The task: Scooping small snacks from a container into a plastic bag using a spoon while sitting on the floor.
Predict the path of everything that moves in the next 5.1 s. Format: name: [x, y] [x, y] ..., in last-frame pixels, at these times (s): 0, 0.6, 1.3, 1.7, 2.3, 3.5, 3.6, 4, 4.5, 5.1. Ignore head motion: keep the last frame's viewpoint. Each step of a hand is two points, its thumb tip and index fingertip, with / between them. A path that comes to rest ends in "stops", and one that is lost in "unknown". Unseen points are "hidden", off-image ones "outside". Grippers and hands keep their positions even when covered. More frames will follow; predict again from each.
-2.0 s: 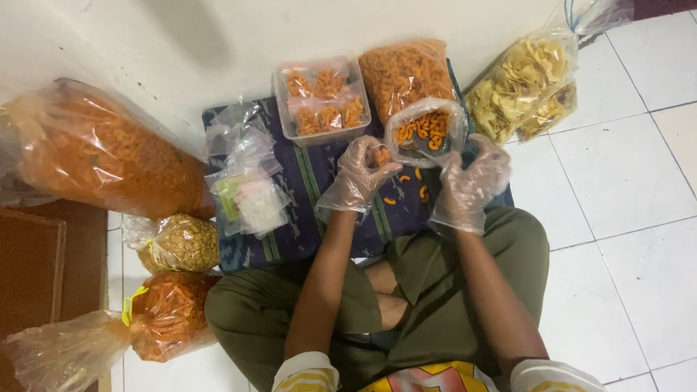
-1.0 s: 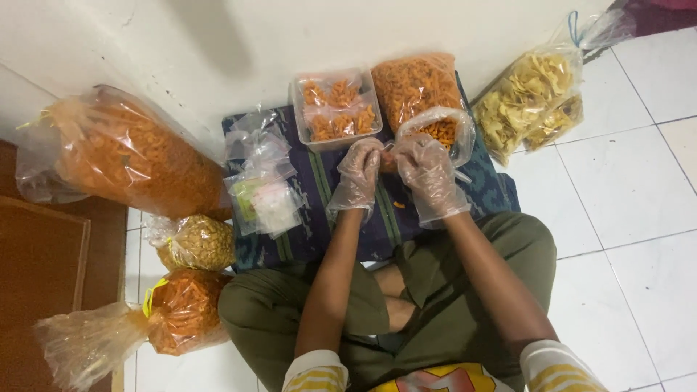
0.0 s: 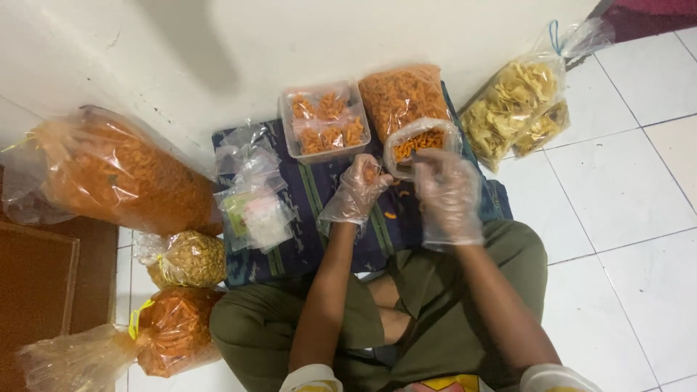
metal spoon: [443, 176] [438, 163] [438, 157] [441, 155] [445, 156] [454, 158] [450, 164] [439, 164] [449, 156] [443, 164]
left hand: [389, 175]/[374, 167] [393, 175]/[376, 168] [389, 182]/[377, 175] [397, 177]/[391, 164] [404, 183]/[388, 169] stops
right hand: [417, 167]/[416, 158] [439, 159]/[448, 143] [450, 158]/[444, 154] [461, 154]/[459, 150] [472, 153]/[470, 149] [480, 154]/[475, 153] [472, 157]/[469, 155] [465, 161]/[465, 158] [482, 151]/[482, 152] [464, 156]/[461, 158]

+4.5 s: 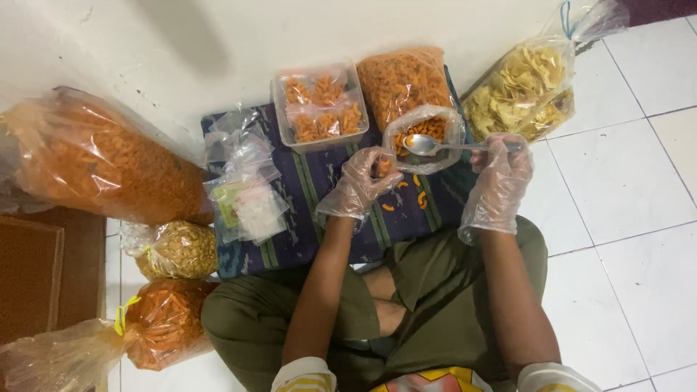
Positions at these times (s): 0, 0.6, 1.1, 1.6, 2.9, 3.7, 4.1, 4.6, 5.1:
metal spoon: [454, 146] [448, 154] [437, 157] [436, 151] [445, 156] [449, 150] [441, 158] [441, 158] [435, 163]
right hand: [490, 141]/[490, 142] [470, 146]/[466, 147] [466, 148]/[462, 148] [477, 145]/[476, 148] [479, 148]/[478, 149] [488, 147]/[477, 147] [459, 145]/[457, 148] [474, 153]/[475, 149] [460, 159]/[479, 145]

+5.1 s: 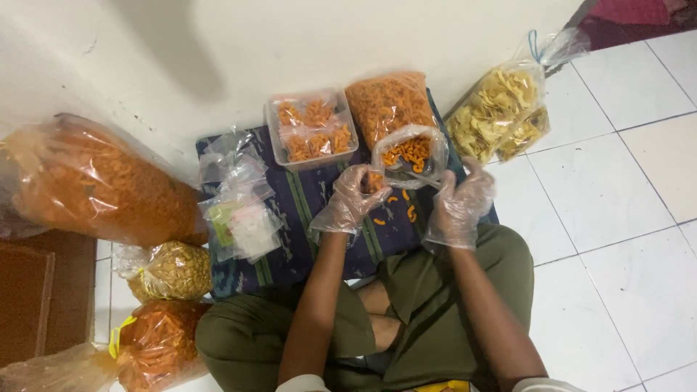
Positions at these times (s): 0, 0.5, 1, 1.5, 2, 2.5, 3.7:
left hand: [389, 190]/[374, 175] [381, 187]/[365, 179] [369, 175]/[367, 174] [369, 173]/[368, 174] [369, 177]/[368, 176] [362, 173]/[362, 176] [357, 176]/[364, 174]
right hand: [445, 173]/[461, 160] [378, 181]/[375, 179] [374, 173]/[376, 166] [377, 175]/[378, 172] [372, 178]/[373, 176] [380, 175]/[380, 173] [383, 182]/[379, 182]

